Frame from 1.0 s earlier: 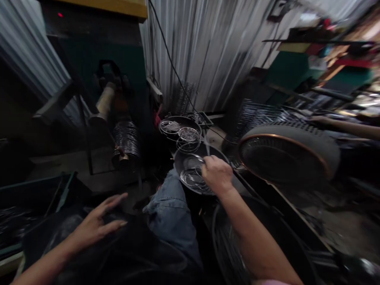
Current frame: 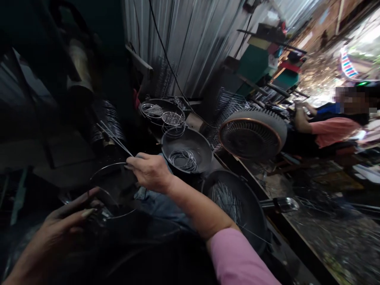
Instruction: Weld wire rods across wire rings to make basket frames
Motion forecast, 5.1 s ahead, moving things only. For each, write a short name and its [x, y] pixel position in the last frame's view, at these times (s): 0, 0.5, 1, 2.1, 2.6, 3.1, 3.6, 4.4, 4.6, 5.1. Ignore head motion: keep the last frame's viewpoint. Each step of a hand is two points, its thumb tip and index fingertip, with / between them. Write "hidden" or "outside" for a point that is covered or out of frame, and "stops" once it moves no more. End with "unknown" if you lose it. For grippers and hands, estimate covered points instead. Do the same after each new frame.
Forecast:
bunch of wire rings: [89, 215] [95, 202] [101, 200] [84, 185] [85, 181] [88, 179] [86, 180] [44, 209] [47, 202] [48, 196]
wire ring: [116, 189] [128, 185] [129, 182] [122, 167] [121, 158] [120, 157] [119, 157] [102, 180] [101, 177] [101, 171]
few straight wire rods: [116, 141] [131, 138] [161, 194] [104, 171] [102, 165] [99, 161] [100, 160] hidden hidden hidden
left hand: [94, 206]/[96, 191] [114, 202]/[117, 200] [115, 197]/[114, 184] [103, 183]/[107, 169] [102, 175]/[105, 160] [102, 171]/[105, 157] [101, 169]/[103, 155] [69, 200]/[74, 182] [69, 197]/[74, 180] [68, 187]/[74, 172]
right hand: [130, 166]/[126, 163] [136, 159]/[135, 156] [169, 202]/[165, 194] [120, 197]/[109, 185] [120, 188]/[109, 177] [118, 184]/[106, 175] [117, 182]/[105, 173] [125, 197]/[109, 186] [122, 197]/[109, 184] [121, 194]/[110, 179]

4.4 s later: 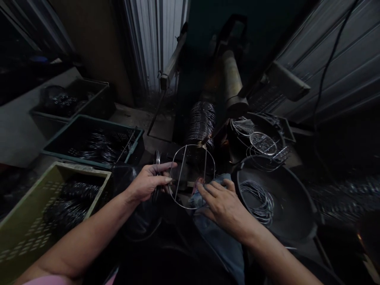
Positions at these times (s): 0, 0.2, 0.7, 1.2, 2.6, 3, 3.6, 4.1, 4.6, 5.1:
bunch of wire rings: [157, 174] [160, 170] [162, 166] [163, 165] [167, 171] [167, 164] [169, 159] [169, 152] [179, 156] [185, 157]
wire ring: [194, 177] [194, 174] [195, 168] [197, 164] [201, 183] [204, 170] [203, 167] [199, 164] [207, 174] [218, 169]
left hand: [172, 179]/[176, 164] [172, 177]/[176, 162] [175, 169]/[178, 156] [177, 165]/[180, 153] [182, 171]/[183, 163] [185, 159]/[184, 151] [185, 154]/[186, 147] [183, 150]/[186, 144] [192, 157]/[196, 151] [201, 150]/[207, 145]
right hand: [202, 204]/[195, 185] [199, 202]/[195, 183] [200, 199]/[197, 178] [204, 192]/[201, 172] [210, 162]/[210, 165] [211, 148]/[213, 150] [217, 149]/[216, 151] [218, 168]/[220, 167] [229, 176]/[226, 174] [240, 168]/[239, 167]

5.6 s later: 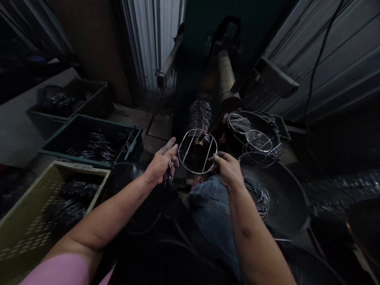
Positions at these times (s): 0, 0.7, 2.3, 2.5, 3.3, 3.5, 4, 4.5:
bunch of wire rings: [170, 170] [163, 188] [195, 200] [183, 196] [167, 182] [171, 181] [173, 174] [170, 171]
wire ring: hidden [192, 182] [218, 213] [212, 201] [199, 177] [202, 177] [209, 173] [202, 167]
bunch of straight wire rods: hidden hidden [287, 284] [276, 281] [233, 211] [200, 178] [188, 167] [175, 207]
left hand: [178, 146]/[175, 139] [177, 188]/[175, 167] [204, 214]/[204, 202] [198, 206]/[198, 193] [183, 182]/[185, 172] [188, 181]/[190, 172] [190, 180]/[194, 170] [185, 173]/[188, 164]
right hand: [215, 154]/[216, 156] [216, 183]/[210, 178] [304, 281]/[302, 276] [295, 277]/[289, 268] [238, 213]/[235, 199] [202, 218]/[200, 197] [193, 204]/[189, 180] [199, 228]/[181, 226]

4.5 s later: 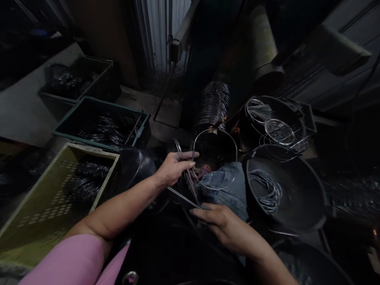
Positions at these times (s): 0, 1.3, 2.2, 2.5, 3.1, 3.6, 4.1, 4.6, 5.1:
bunch of wire rings: [179, 161] [179, 165] [175, 170] [177, 171] [185, 163] [191, 156] [194, 153] [178, 160] [165, 161]
wire ring: [215, 159] [210, 161] [207, 166] [209, 169] [226, 166] [231, 155] [233, 150] [215, 157] [203, 163]
bunch of straight wire rods: [184, 198] [193, 191] [209, 167] [212, 166] [203, 163] [207, 153] [209, 145] [217, 160] [196, 170]
left hand: [196, 164]/[199, 154] [195, 165]/[197, 156] [191, 169]/[194, 160] [193, 172]/[196, 162] [205, 171]/[210, 163] [211, 161]/[214, 153] [213, 154]/[217, 146] [195, 160]/[199, 153] [182, 164]/[184, 155]
right hand: [208, 221]/[189, 217] [207, 219]/[193, 204] [211, 199]/[201, 185] [211, 208]/[207, 183] [206, 196]/[201, 174] [213, 183]/[204, 165] [217, 176]/[207, 159] [219, 198]/[211, 174] [211, 198]/[200, 184]

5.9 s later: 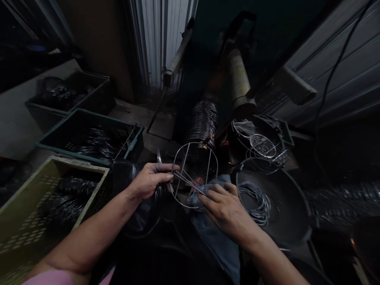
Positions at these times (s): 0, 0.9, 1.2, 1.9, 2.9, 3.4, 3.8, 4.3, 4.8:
bunch of wire rings: [159, 173] [164, 166] [164, 167] [165, 191] [172, 191] [165, 196] [163, 204] [173, 197] [175, 198]
wire ring: [195, 175] [199, 164] [199, 163] [200, 165] hidden hidden hidden hidden hidden
wire ring: hidden hidden hidden hidden hidden hidden [179, 202] [207, 196] [203, 199]
bunch of straight wire rods: [189, 181] [196, 169] [196, 168] [157, 157] [201, 181] [188, 180] [192, 179] [251, 194] [254, 197]
left hand: [175, 176]/[178, 168] [179, 163]/[183, 157] [180, 164]/[184, 157] [161, 167]/[179, 177] [184, 188]/[187, 172] [169, 189]/[180, 173] [168, 194]/[173, 168] [183, 203]/[181, 172] [186, 208]/[191, 197]
right hand: [204, 203]/[196, 196] [208, 190]/[200, 180] [208, 190]/[200, 180] [173, 166]/[174, 167] [205, 199]/[203, 188] [180, 192]/[183, 191] [185, 187]/[187, 188] [234, 202]/[234, 194] [252, 199]/[252, 193]

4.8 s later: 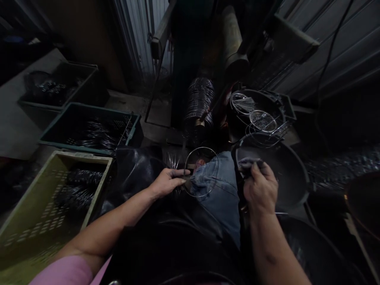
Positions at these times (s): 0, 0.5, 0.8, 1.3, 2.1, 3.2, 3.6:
bunch of wire rings: [175, 174] [174, 166] [169, 166] [173, 156] [182, 148] [157, 158] [157, 151]
wire ring: [201, 172] [199, 161] [199, 155] [208, 151] [216, 137] [190, 152] [193, 147]
bunch of straight wire rods: [249, 164] [239, 178] [204, 153] [187, 150] [195, 134] [186, 158] [187, 152]
left hand: [186, 181]/[190, 172] [186, 173]/[188, 159] [185, 166]/[184, 152] [189, 162]/[193, 148] [198, 145]/[201, 134] [169, 159]/[174, 146] [171, 153]/[175, 142]
right hand: [247, 165]/[248, 161] [239, 181]/[241, 168] [202, 189]/[199, 168] [194, 180]/[187, 162] [202, 161]/[195, 148] [196, 182]/[191, 168] [197, 176]/[194, 163]

